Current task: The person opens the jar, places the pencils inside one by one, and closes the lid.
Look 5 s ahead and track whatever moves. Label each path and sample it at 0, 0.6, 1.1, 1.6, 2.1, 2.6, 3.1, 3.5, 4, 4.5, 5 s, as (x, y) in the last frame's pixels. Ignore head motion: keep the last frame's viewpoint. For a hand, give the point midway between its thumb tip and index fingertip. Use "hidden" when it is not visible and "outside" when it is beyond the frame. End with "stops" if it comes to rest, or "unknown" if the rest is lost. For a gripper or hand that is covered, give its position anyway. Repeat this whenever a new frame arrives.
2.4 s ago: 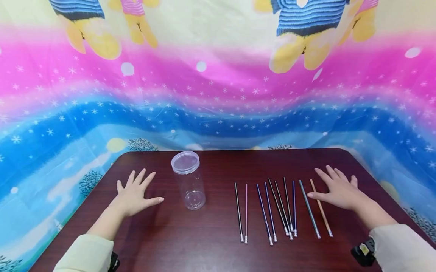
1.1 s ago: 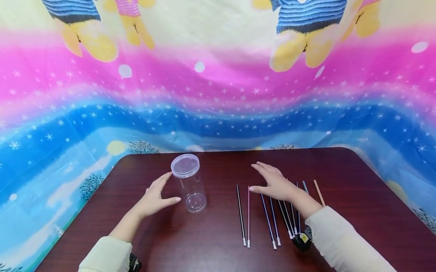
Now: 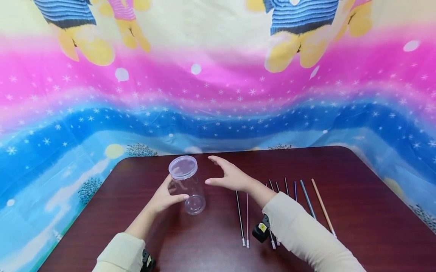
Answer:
right hand: (210, 169) (190, 168) (186, 167) (183, 166) (186, 167) (191, 166) (184, 166) (189, 165) (183, 167) (187, 167) (181, 166)

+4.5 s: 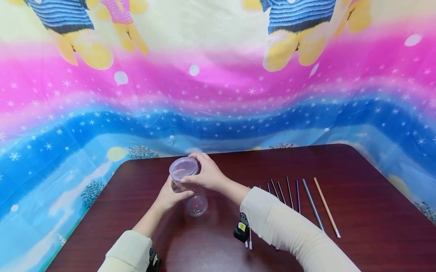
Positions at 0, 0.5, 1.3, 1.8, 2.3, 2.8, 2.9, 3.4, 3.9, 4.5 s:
clear round plastic lid: (183, 168) (181, 168) (182, 168) (183, 166) (189, 163) (205, 173) (208, 179) (218, 215) (220, 246) (222, 263)
right hand: (187, 168) (181, 168) (182, 170) (181, 167) (187, 166) (204, 178) (207, 183) (218, 222) (219, 254) (221, 269)

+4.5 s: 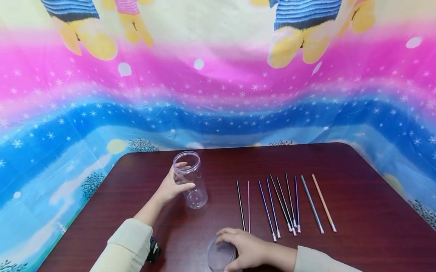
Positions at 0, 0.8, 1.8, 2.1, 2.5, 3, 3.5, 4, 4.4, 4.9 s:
right hand: (222, 260) (224, 256) (259, 202) (277, 193) (293, 190) (312, 188) (321, 188) (323, 190) (324, 196) (324, 196)

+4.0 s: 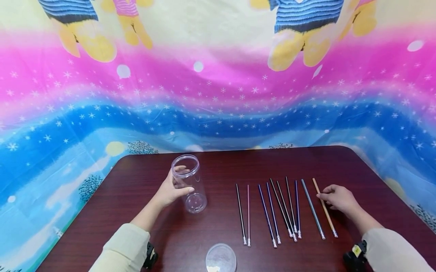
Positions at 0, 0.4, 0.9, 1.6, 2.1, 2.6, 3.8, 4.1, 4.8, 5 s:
yellow-orange pencil: (325, 208) (325, 207) (326, 207) (324, 198) (313, 194) (288, 194) (234, 163) (224, 154) (211, 137) (207, 139)
right hand: (324, 194) (325, 200) (325, 201) (323, 190) (312, 185) (286, 181) (237, 153) (228, 143) (218, 128) (213, 130)

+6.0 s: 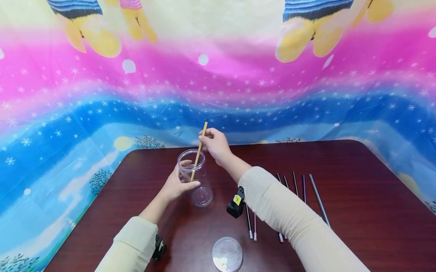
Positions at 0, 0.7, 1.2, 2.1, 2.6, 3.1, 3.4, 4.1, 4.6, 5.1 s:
yellow-orange pencil: (198, 153) (196, 179) stops
right hand: (200, 135) (198, 142) (204, 142) (232, 150) (254, 157) (279, 163) (295, 166) (321, 182) (322, 187) (318, 194)

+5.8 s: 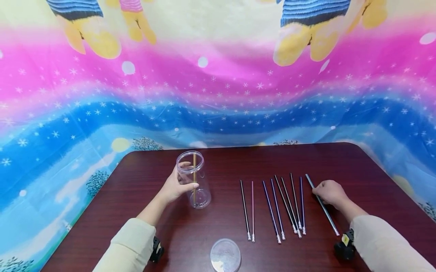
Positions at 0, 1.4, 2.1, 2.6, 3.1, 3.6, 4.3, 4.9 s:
light teal pencil: (322, 204) (277, 190) (255, 172) (232, 150) (221, 135) (208, 135) (201, 151) (198, 152)
right hand: (319, 194) (272, 170) (253, 157) (235, 137) (228, 122) (214, 125) (204, 137) (200, 140)

